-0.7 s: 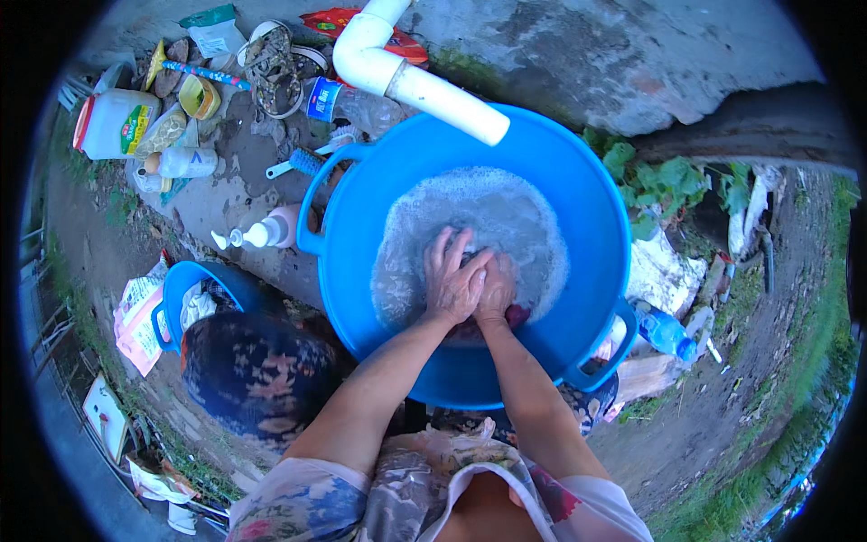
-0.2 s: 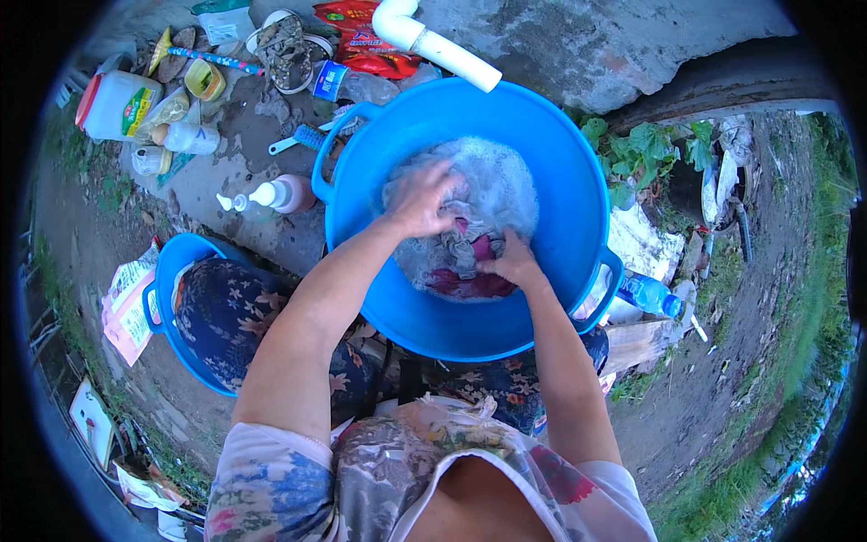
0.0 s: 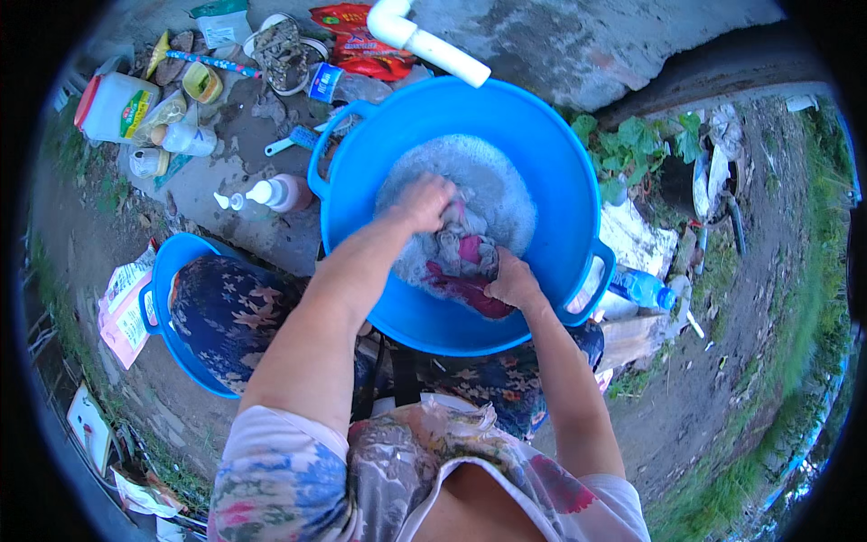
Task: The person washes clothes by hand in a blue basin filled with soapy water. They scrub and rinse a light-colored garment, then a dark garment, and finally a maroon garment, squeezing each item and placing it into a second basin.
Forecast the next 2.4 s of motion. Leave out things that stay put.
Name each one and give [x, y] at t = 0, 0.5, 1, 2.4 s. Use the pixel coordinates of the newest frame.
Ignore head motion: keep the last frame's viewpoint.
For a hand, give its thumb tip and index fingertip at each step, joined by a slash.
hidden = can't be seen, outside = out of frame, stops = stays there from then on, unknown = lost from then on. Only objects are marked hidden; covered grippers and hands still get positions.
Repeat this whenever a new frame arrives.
wet grey and maroon garment: [462, 255] [465, 233] [463, 242] [470, 237]
left hand: [439, 219]/[450, 192] [429, 220]/[416, 208] [451, 251]/[436, 206] [454, 245]/[444, 213]
right hand: [494, 285]/[500, 245] [498, 191]/[507, 187] [427, 218]/[448, 213] [495, 174]/[496, 183]

